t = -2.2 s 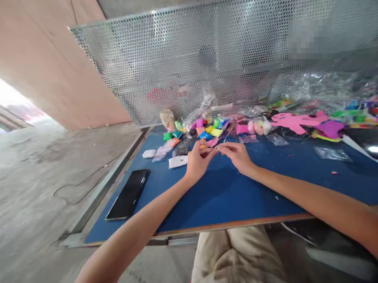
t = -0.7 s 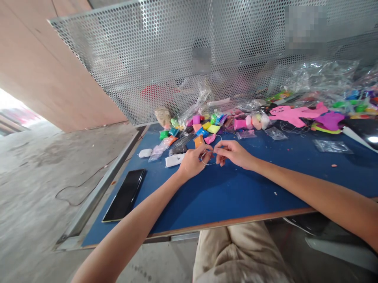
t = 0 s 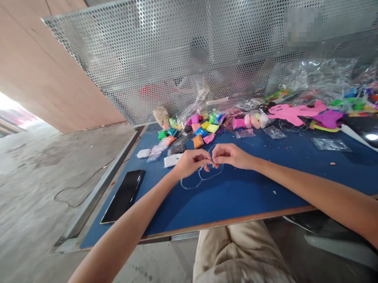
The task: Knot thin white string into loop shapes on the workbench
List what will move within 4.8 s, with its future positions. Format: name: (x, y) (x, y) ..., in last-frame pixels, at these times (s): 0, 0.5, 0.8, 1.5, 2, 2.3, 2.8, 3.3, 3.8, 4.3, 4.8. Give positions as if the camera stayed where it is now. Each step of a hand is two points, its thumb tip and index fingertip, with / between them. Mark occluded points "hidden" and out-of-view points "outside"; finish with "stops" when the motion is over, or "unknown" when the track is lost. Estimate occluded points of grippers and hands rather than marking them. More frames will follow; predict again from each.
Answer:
thin white string: (203, 173) (210, 183) (209, 183) (204, 173) (203, 169) (203, 170) (203, 169) (207, 160) (211, 149) (209, 158) (204, 157)
left hand: (213, 164)/(210, 162) (211, 173)/(214, 172) (213, 171)/(212, 172) (207, 162)/(208, 164) (206, 162)/(209, 162) (208, 164)/(210, 161) (212, 164)/(213, 159) (212, 155)/(208, 154) (211, 163)/(214, 156) (212, 158)/(211, 160) (194, 142)/(199, 143)
right hand: (215, 161)/(214, 159) (215, 169)/(214, 168) (216, 169)/(215, 169) (213, 163)/(213, 164) (214, 163)/(213, 165) (214, 160)/(213, 162) (214, 160)/(214, 164) (214, 155)/(213, 158) (218, 152)/(216, 154) (215, 153)/(213, 156) (218, 149)/(216, 151)

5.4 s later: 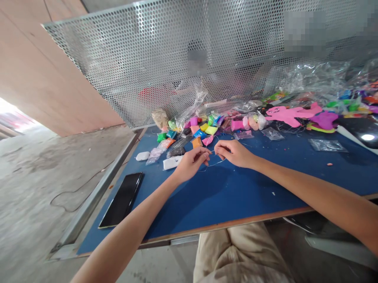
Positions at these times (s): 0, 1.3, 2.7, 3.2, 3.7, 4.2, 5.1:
left hand: (208, 155)/(211, 155) (209, 155)/(209, 152) (212, 160)/(206, 149) (211, 162)/(210, 147) (211, 160)/(209, 148) stops

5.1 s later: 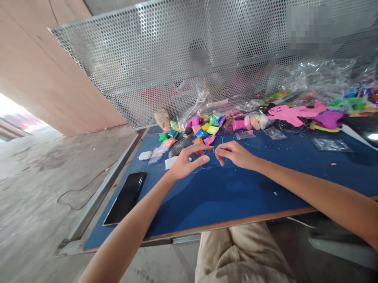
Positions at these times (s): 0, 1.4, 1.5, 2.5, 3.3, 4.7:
left hand: (209, 158)/(213, 149) (211, 155)/(210, 157) (212, 155)/(210, 156) (198, 146)/(202, 145) (208, 156)/(211, 158) (209, 154)/(210, 153)

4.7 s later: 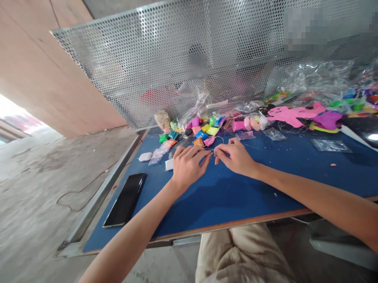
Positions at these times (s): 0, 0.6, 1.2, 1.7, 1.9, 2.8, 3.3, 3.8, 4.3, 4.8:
thin white string: (213, 153) (214, 153) (213, 153) (212, 154) (214, 154) (214, 155) (212, 156) (212, 155) (211, 154) (208, 176)
left hand: (209, 156)/(210, 154) (211, 156)/(208, 154) (212, 158)/(208, 148) (212, 158)/(211, 151) (213, 157)/(212, 155) (213, 157)/(211, 155) (212, 156)/(209, 147) (212, 160)/(211, 151) (207, 157)/(211, 152) (213, 166)/(214, 166)
right hand: (217, 151)/(216, 158) (217, 150)/(216, 154) (215, 154)/(220, 163) (215, 155)/(217, 163) (216, 155)/(214, 158) (216, 154)/(214, 157) (216, 156)/(216, 159) (215, 155)/(219, 165) (217, 152)/(222, 162) (216, 163)/(223, 171)

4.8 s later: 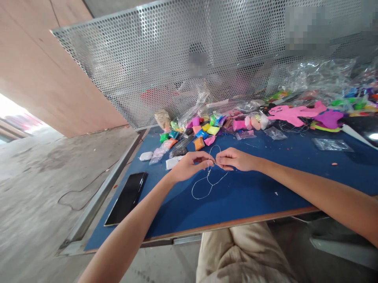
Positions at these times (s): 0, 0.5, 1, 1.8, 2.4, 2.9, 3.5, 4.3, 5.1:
thin white string: (209, 175) (209, 181) (208, 160) (213, 182) (211, 179) (211, 180) (211, 177) (208, 177) (205, 168)
left hand: (213, 164)/(214, 165) (215, 168)/(214, 171) (203, 152)/(204, 148) (215, 172)/(223, 169) (215, 170)/(219, 165) (213, 170)/(220, 166) (212, 167)/(221, 163) (210, 170)/(220, 164) (215, 164)/(211, 150)
right hand: (216, 162)/(224, 170) (219, 169)/(224, 175) (220, 150)/(227, 157) (222, 169)/(227, 174) (218, 165)/(222, 171) (219, 167)/(224, 171) (218, 161)/(227, 167) (217, 162)/(230, 165) (218, 156)/(224, 166)

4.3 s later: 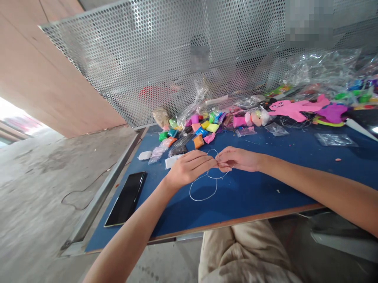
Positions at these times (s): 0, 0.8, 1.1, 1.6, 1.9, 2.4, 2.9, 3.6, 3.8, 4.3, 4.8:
thin white string: (208, 176) (204, 167) (205, 170) (211, 178) (212, 179) (211, 181) (214, 160) (207, 150) (203, 153) (213, 153) (213, 155)
left hand: (210, 169)/(219, 163) (215, 163)/(211, 148) (219, 167)/(217, 157) (213, 166)/(216, 165) (210, 165)/(216, 163) (213, 169)/(218, 167) (212, 161)/(213, 162) (198, 144)/(200, 145) (181, 138)/(187, 136) (212, 156)/(210, 150) (212, 157)/(210, 155)
right hand: (217, 161)/(231, 163) (218, 154)/(224, 165) (216, 157)/(222, 167) (216, 160)/(224, 170) (217, 163)/(223, 171) (218, 170)/(224, 178) (217, 159)/(218, 167) (222, 146)/(222, 156) (223, 147)/(223, 156) (217, 153)/(219, 161) (217, 156)/(217, 163)

